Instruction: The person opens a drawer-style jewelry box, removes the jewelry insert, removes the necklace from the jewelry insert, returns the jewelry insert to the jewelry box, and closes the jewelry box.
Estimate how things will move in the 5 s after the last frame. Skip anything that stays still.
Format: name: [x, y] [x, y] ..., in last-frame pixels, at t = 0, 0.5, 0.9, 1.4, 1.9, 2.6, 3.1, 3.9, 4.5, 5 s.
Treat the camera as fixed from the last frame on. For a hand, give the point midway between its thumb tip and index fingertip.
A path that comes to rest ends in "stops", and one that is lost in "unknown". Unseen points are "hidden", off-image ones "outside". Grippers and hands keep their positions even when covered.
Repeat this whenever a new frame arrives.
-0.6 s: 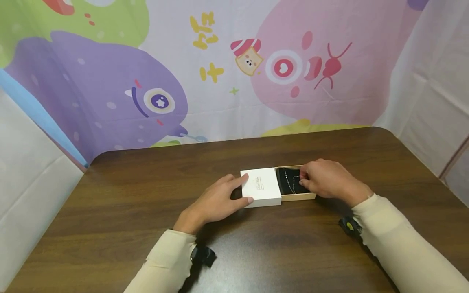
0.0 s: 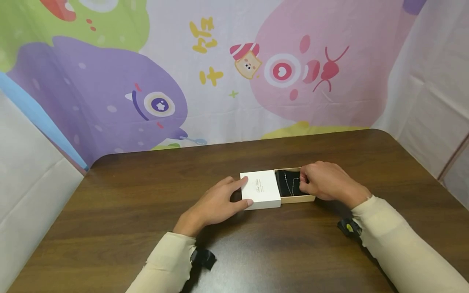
black foam jewelry insert: [292, 183] [294, 181] [295, 179] [294, 179] [295, 176] [296, 174] [295, 171] [294, 166] [293, 164] [293, 159]
thin silver pendant necklace: [291, 184] [292, 182] [292, 181] [292, 181] [292, 179] [292, 176] [291, 174] [289, 171] [288, 169] [287, 166]
right hand: [300, 183] [302, 180] [303, 179] [303, 179] [303, 177] [304, 174] [303, 171] [301, 167] [300, 166] [301, 163]

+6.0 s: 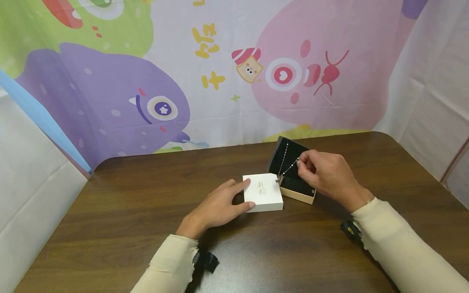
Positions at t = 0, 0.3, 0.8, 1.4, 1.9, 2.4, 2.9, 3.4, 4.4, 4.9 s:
black foam jewelry insert: [289, 160] [287, 163] [287, 162] [282, 163] [276, 168] [273, 170] [273, 170] [273, 170] [271, 174] [270, 174]
thin silver pendant necklace: [286, 169] [287, 173] [287, 173] [283, 174] [278, 178] [276, 181] [276, 181] [276, 181] [270, 188] [268, 186]
left hand: [249, 189] [249, 189] [249, 189] [246, 183] [248, 182] [259, 190] [269, 199] [275, 200] [267, 201] [260, 199]
right hand: [296, 163] [293, 164] [295, 163] [290, 167] [286, 170] [283, 171] [284, 171] [283, 171] [281, 175] [281, 176]

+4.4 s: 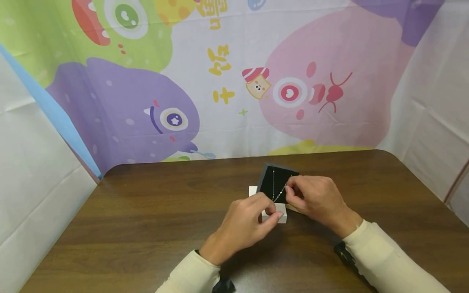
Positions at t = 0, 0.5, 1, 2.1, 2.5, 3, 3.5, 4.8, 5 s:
black foam jewelry insert: [276, 185] [275, 184] [277, 184] [274, 195] [268, 203] [266, 209] [263, 218] [260, 227] [259, 227]
thin silver pendant necklace: [276, 198] [273, 197] [275, 197] [268, 194] [262, 192] [259, 193] [254, 196] [248, 196] [248, 196]
left hand: [272, 210] [266, 208] [267, 210] [256, 200] [247, 194] [245, 192] [240, 187] [231, 184] [231, 183]
right hand: [286, 186] [286, 187] [286, 186] [282, 193] [279, 199] [277, 204] [274, 213] [272, 220] [271, 219]

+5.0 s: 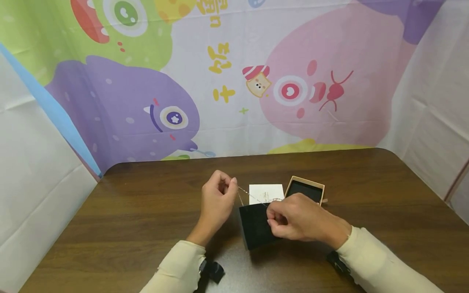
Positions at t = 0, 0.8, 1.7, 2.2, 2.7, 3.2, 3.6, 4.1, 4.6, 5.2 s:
black foam jewelry insert: [259, 225] [258, 229] [255, 236] [252, 242] [250, 241] [250, 235] [252, 233] [254, 228] [259, 219] [260, 219]
thin silver pendant necklace: [248, 195] [248, 195] [247, 199] [247, 201] [246, 202] [244, 201] [243, 201] [236, 202] [252, 244] [239, 190]
left hand: [231, 182] [231, 182] [233, 183] [233, 183] [232, 183] [234, 183] [233, 182] [231, 180] [229, 178] [222, 175]
right hand: [271, 218] [269, 222] [264, 228] [263, 233] [261, 232] [261, 228] [263, 226] [264, 223] [268, 216] [269, 216]

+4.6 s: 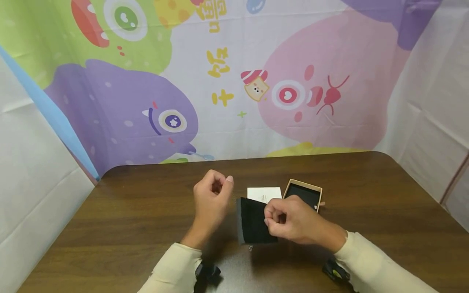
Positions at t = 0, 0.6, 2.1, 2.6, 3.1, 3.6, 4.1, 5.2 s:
thin silver pendant necklace: [250, 247] [237, 192] [217, 220] [217, 213] stops
left hand: [227, 181] [221, 178] [205, 171] [203, 169] [202, 173] [205, 178] [204, 181] [209, 180]

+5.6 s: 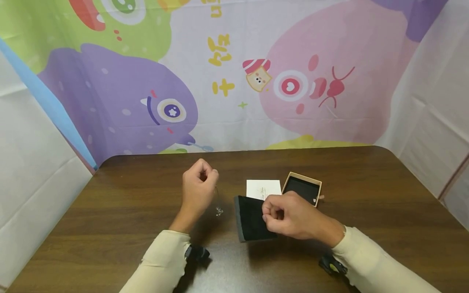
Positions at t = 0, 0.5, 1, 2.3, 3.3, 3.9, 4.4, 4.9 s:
left hand: [210, 173] [209, 176] [208, 178] [215, 183] [216, 184] [219, 186] [221, 191] [223, 191]

